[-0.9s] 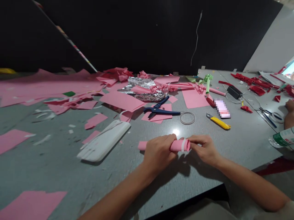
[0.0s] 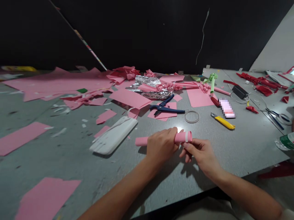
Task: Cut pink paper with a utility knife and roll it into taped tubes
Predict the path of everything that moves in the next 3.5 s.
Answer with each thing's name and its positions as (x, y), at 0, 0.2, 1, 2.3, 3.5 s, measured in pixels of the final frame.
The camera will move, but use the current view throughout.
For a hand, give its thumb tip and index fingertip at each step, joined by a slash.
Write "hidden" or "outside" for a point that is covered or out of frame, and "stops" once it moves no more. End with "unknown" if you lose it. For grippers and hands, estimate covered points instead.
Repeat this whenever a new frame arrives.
rolled pink paper tube: (164, 139) (162, 139) (164, 141) (175, 131) (186, 136)
white tape strip: (187, 137) (186, 137) (189, 136) (199, 129) (185, 114)
left hand: (176, 134)/(175, 139) (175, 134)/(174, 137) (176, 137)/(176, 140) (180, 133)/(180, 128) (169, 118)/(169, 116)
right hand: (181, 142)/(179, 151) (181, 141)/(180, 150) (184, 139)/(187, 143) (195, 133)/(192, 126) (192, 119)/(193, 120)

